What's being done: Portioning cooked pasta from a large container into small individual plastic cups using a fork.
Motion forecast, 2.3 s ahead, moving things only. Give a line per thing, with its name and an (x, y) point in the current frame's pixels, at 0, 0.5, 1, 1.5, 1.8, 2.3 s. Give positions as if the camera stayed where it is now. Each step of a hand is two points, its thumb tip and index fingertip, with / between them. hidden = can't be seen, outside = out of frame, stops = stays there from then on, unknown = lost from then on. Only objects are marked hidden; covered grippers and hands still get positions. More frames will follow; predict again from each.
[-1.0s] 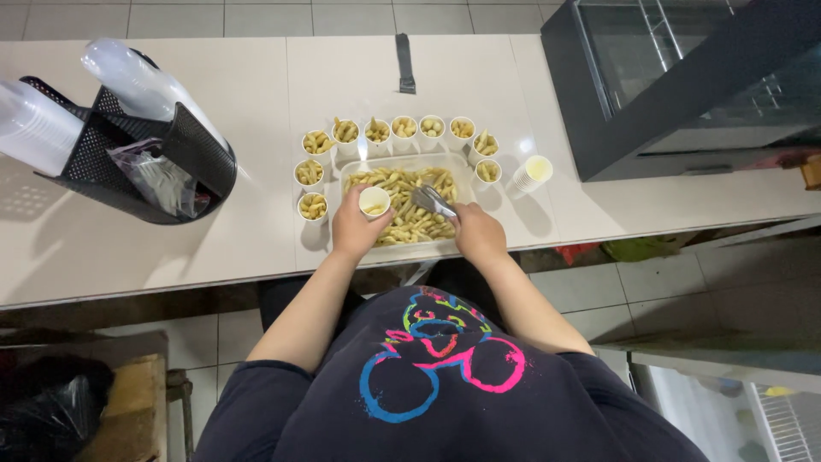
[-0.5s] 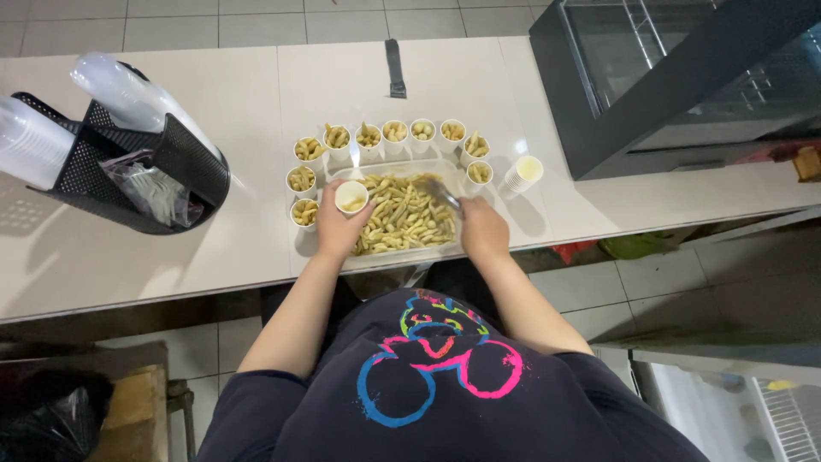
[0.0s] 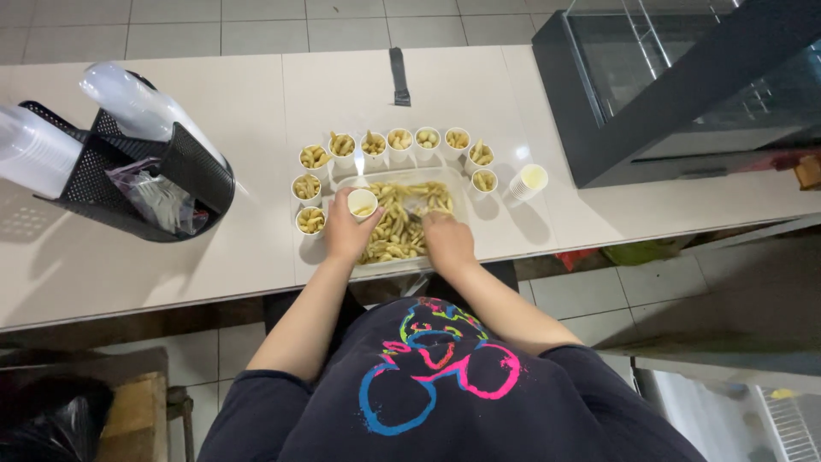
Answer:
metal serving tongs: (419, 209) (454, 218) (406, 241) (415, 226) (437, 207) (425, 212)
right hand: (435, 233)/(431, 226) (478, 222)/(475, 224) (404, 243)/(404, 239) (419, 223)/(414, 222) (453, 216)/(452, 211) (443, 233)/(441, 219)

